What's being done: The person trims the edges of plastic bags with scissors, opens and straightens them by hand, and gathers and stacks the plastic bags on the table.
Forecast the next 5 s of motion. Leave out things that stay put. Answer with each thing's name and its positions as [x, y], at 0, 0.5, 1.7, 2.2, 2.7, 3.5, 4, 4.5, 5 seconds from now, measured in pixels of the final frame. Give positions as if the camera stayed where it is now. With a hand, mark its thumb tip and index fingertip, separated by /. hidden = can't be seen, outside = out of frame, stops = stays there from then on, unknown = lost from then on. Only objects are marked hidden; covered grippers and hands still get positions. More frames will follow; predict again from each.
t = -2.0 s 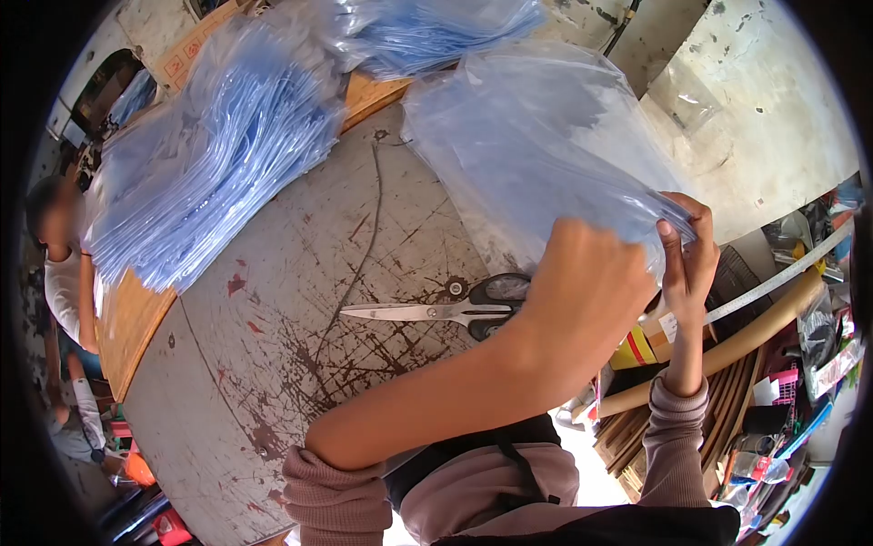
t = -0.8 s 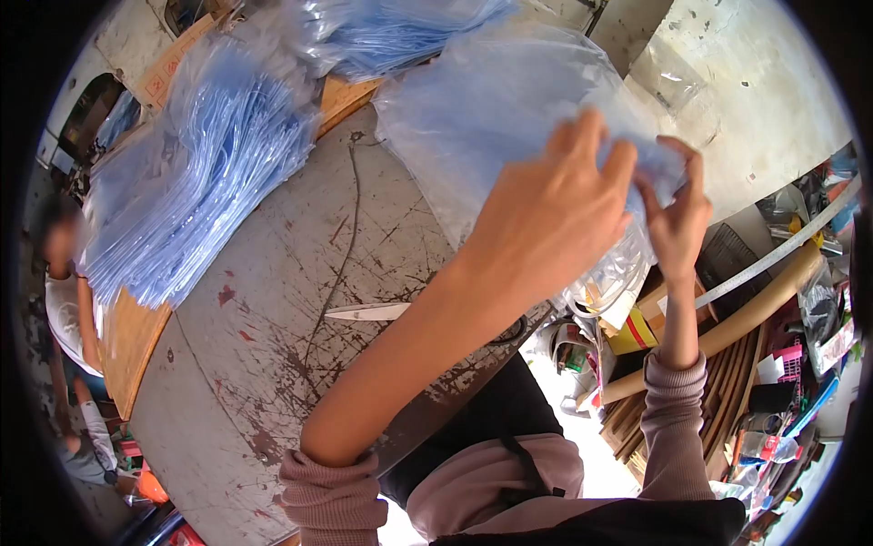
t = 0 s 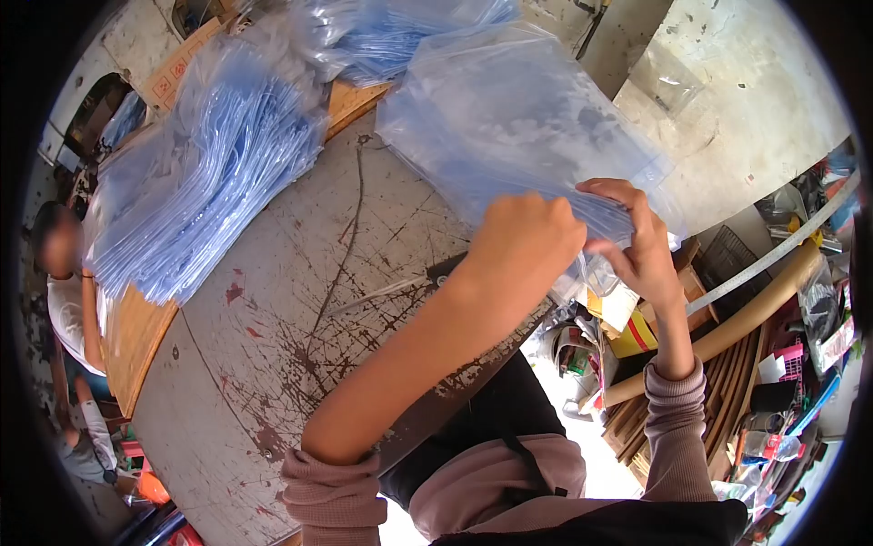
bundle of clear plastic bags: [516, 143] [506, 126] [514, 130] [518, 137] [540, 118] [523, 136] [623, 38] [307, 333] [332, 356]
black-handled scissors: [416, 281] [381, 238] [381, 238] [381, 238] [381, 238] [381, 238] hidden hidden hidden
left hand: [546, 243]/[539, 240] [565, 216]/[532, 195] [630, 284]/[653, 261] [595, 198]/[600, 189] [575, 266]/[568, 214] [594, 250]/[588, 236] [460, 203]/[390, 120] [187, 410]/[180, 350] [232, 403]/[211, 376]
right hand: [586, 233]/[600, 186] [576, 186]/[608, 144] [621, 173]/[628, 131] [646, 212]/[656, 167] [664, 161]/[658, 113] [595, 223]/[609, 182] unknown

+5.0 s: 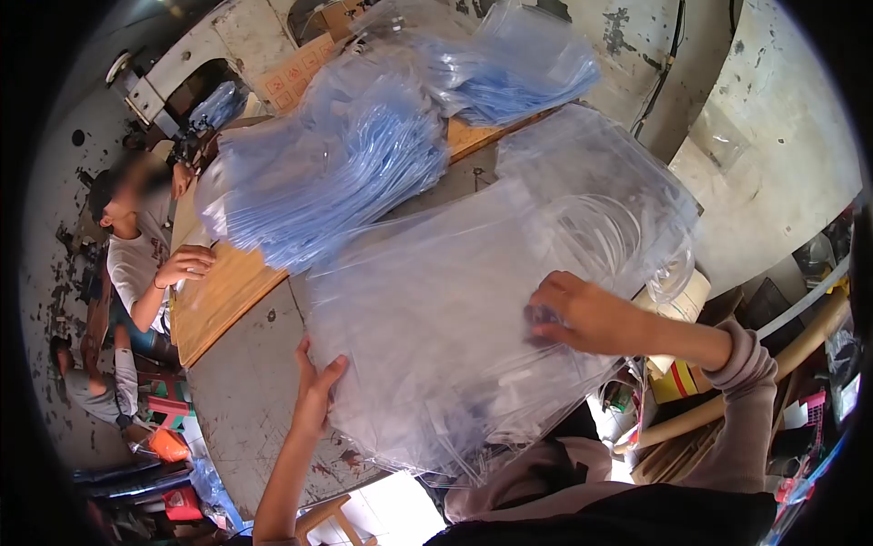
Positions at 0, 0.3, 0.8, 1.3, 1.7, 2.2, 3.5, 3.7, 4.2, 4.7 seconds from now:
bundle of clear plastic bags: [450, 328] [453, 325] [448, 333] [438, 335] [437, 341] [356, 289] [395, 289] [396, 288] [428, 304] [433, 306]
left hand: [344, 357]/[313, 338] [368, 393]/[314, 350] [334, 391]/[310, 365] [346, 396]/[329, 366] [331, 379]/[349, 370] [262, 408]/[238, 364] [303, 451]/[264, 391] [297, 431]/[256, 388] [322, 443]/[294, 395] [329, 444]/[303, 399]
right hand: [542, 317]/[544, 297] [595, 240]/[598, 228] [563, 290]/[583, 267] [534, 288]/[563, 269] [524, 276]/[523, 274] [526, 251]/[539, 209] [581, 273]/[575, 219] [575, 275]/[571, 223] [597, 266]/[597, 221] [589, 272]/[591, 227]

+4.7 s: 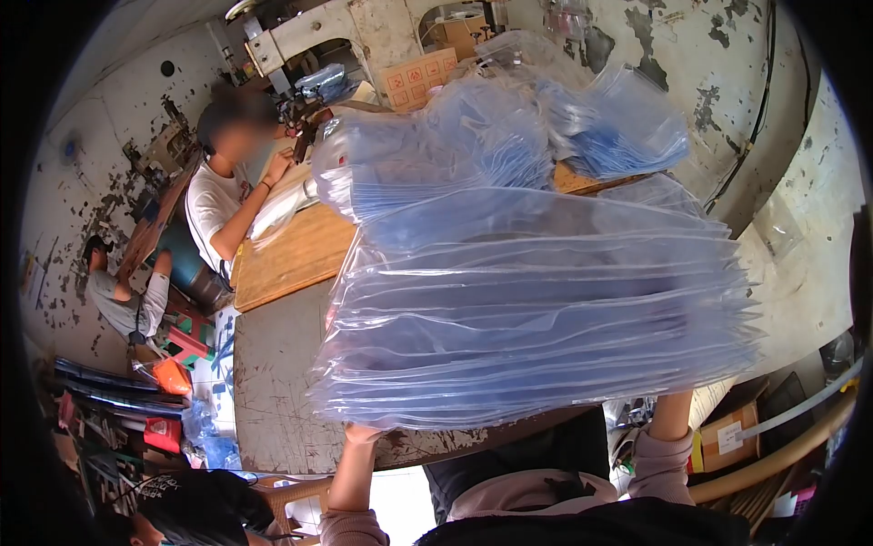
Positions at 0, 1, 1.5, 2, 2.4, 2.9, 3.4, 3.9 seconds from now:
bundle of clear plastic bags: [532, 314] [533, 322] [534, 329] [535, 328] [526, 289] [520, 348] [592, 244] [627, 82]
left hand: [391, 417]/[378, 369] [395, 414]/[382, 370] [401, 405]/[388, 364] [404, 386]/[389, 350] [376, 364]/[360, 338] [427, 375]/[416, 362] [540, 245]/[497, 194] [595, 50]/[570, 52]
right hand: [657, 317]/[664, 282] [656, 328]/[664, 294] [655, 324]/[662, 292] [656, 317]/[664, 287] [641, 267]/[632, 244] [583, 296]/[584, 292] [679, 192]/[680, 200] [674, 55]/[679, 66]

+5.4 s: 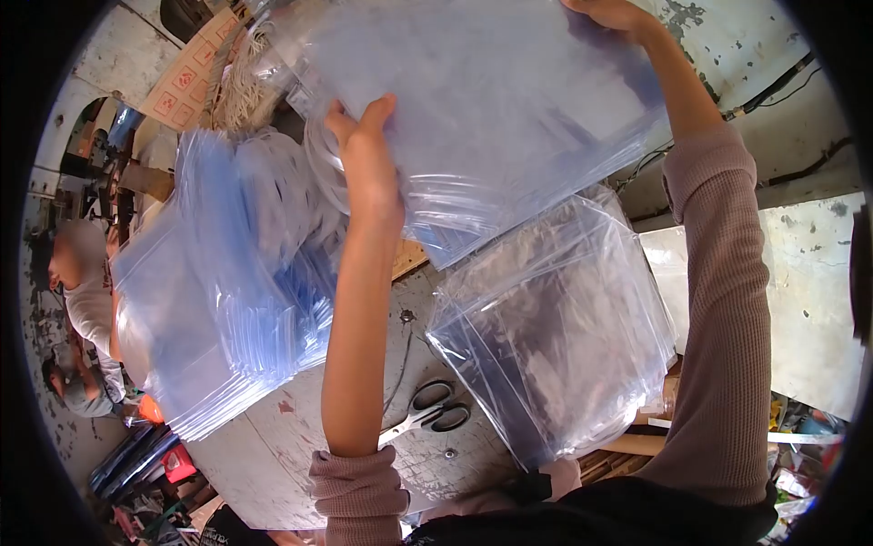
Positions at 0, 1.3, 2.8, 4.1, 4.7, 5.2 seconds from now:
bundle of clear plastic bags: [484, 96] [490, 132] [490, 132] hidden hidden hidden
bundle of clear plastic bags: [198, 328] [198, 328] [318, 478] [379, 457] stops
left hand: [390, 95]/[345, 101] [357, 446]/[334, 434] outside [368, 516]/[354, 485] [356, 501]/[348, 482] [353, 498]/[341, 477]
right hand: [561, 0]/[578, 22] [485, 430]/[512, 391] [488, 523]/[483, 477] [444, 460]/[447, 432] [436, 466]/[448, 431] [440, 459]/[442, 426]

